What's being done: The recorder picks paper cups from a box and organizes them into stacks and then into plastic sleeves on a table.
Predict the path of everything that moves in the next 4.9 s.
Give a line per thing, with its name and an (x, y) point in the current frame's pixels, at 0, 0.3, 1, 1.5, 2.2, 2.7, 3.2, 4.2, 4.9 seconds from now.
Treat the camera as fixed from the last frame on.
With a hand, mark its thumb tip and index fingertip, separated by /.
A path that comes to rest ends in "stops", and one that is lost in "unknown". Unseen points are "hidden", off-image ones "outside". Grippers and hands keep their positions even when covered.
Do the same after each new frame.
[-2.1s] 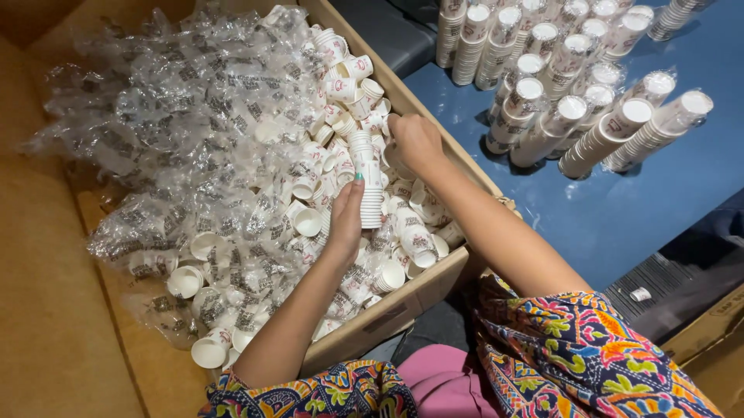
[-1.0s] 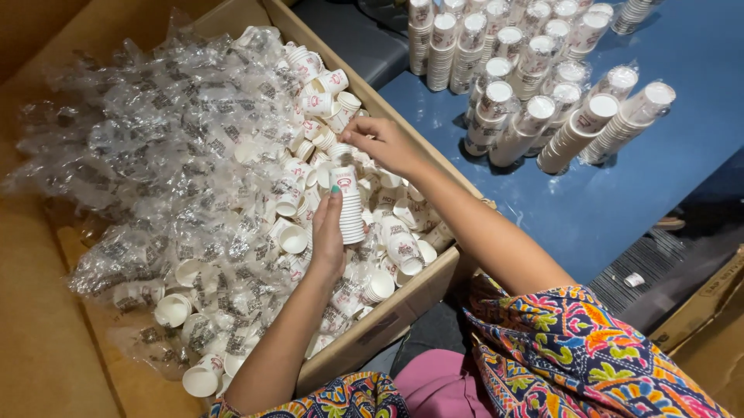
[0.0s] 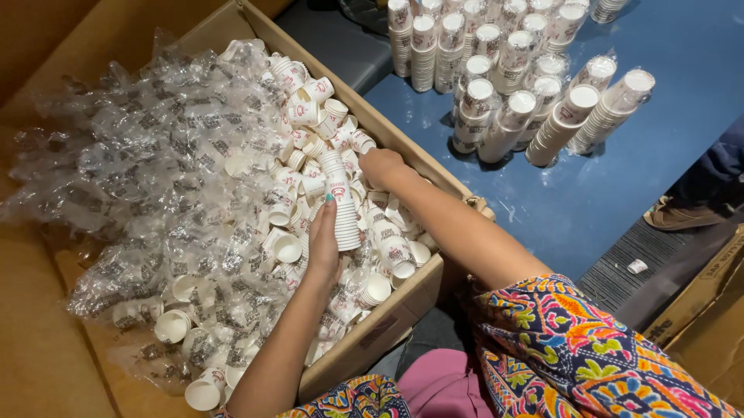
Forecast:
right hand: (379, 183)/(374, 175) (345, 174)/(352, 165) (348, 180)/(352, 179) (353, 166)/(349, 140) (339, 182)/(331, 186) (375, 215)/(355, 184) (375, 220)/(366, 207) (338, 157)/(329, 149) (363, 159)/(351, 143)

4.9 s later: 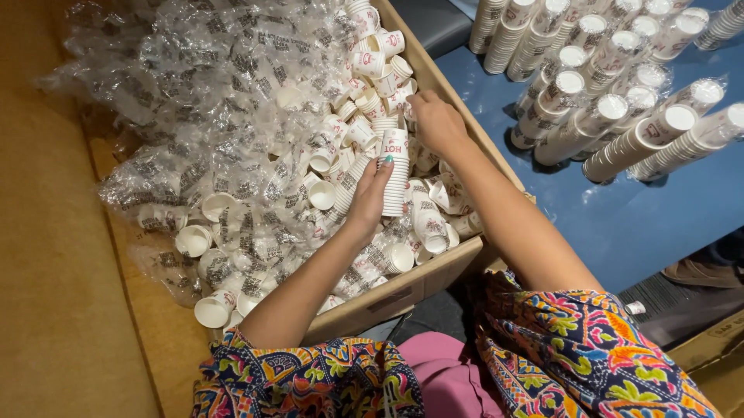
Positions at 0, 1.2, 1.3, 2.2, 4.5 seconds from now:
stack of white paper cups: (394, 173) (343, 136) (325, 130) (320, 125) (356, 133)
cup stack in plastic sleeve: (351, 186) (351, 186) (351, 186) (392, 75) hidden
left hand: (387, 161)/(396, 158) (335, 135)/(345, 121) (313, 130)/(327, 116) (301, 122)/(320, 113) (337, 124)/(357, 122)
right hand: (418, 121)/(411, 101) (390, 141)/(378, 130) (381, 179)/(370, 151) (398, 109)/(416, 89) (700, 219)/(717, 184)

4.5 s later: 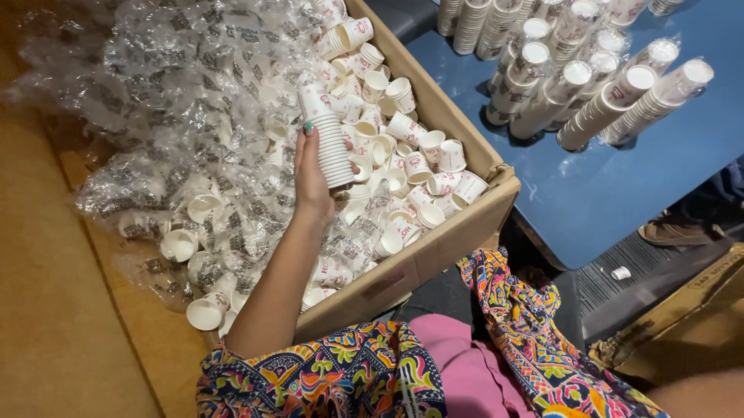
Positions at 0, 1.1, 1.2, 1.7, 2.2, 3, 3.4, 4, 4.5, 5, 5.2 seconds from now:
stack of white paper cups: (328, 136) (336, 141) (336, 141) (350, 149) (367, 151) (364, 157) (341, 138) (367, 159) (362, 151) (361, 149) (372, 158)
left hand: (308, 128)/(329, 124) (323, 132)/(336, 124) (323, 132)/(334, 124) (337, 135)/(347, 128) (365, 145)/(355, 127) (361, 154)/(353, 132) (331, 133)/(320, 115) (365, 156)/(356, 132) (360, 153)/(348, 124) (357, 149)/(344, 123) (366, 158)/(355, 130)
right hand: (666, 194)/(680, 159) (382, 108)/(380, 98) (385, 102)/(386, 95) (378, 129)/(369, 105) (381, 88)/(365, 96) (386, 96)/(378, 98) (389, 177)/(394, 160) (389, 111)/(362, 80) (398, 93)/(384, 53) (419, 137)/(416, 133) (397, 101)/(403, 94)

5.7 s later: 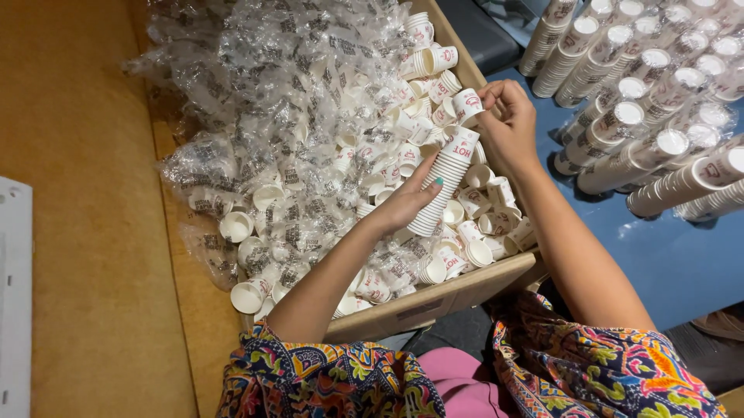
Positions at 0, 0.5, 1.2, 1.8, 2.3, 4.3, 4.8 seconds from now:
stack of white paper cups: (443, 181) (444, 184) (480, 169) (679, 181) (646, 212) (640, 202) (640, 202)
clear plastic sleeve: hidden hidden hidden hidden hidden (436, 151) (506, 168)
left hand: (440, 184)/(438, 153) (445, 177)/(440, 147) (453, 219)/(450, 153) (444, 208)/(442, 140) (440, 191)/(444, 149) (387, 163)/(398, 143) (431, 181)/(438, 167)
right hand: (480, 111)/(488, 110) (474, 129)/(480, 112) (450, 208)/(531, 117) (594, 190)/outside (605, 233)/(682, 198) unknown

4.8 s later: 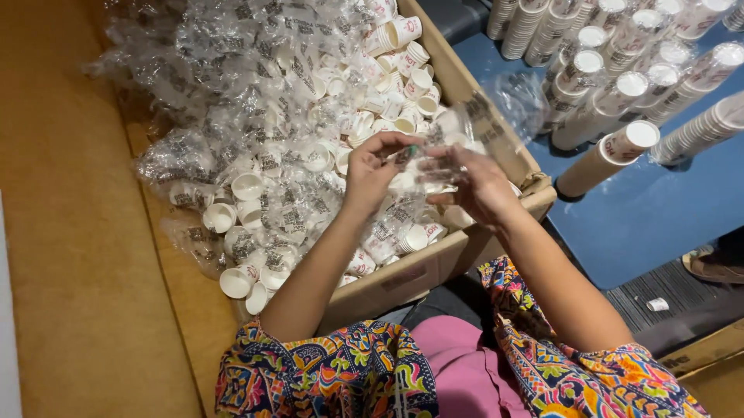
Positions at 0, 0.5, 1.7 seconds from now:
clear plastic sleeve: (477, 134) (486, 177) (679, 124)
left hand: (404, 157)/(409, 142) (420, 162)/(428, 146) (595, 126)/(613, 107)
right hand: (456, 152)/(432, 155) (444, 159)/(431, 146) (682, 131)/(625, 123)

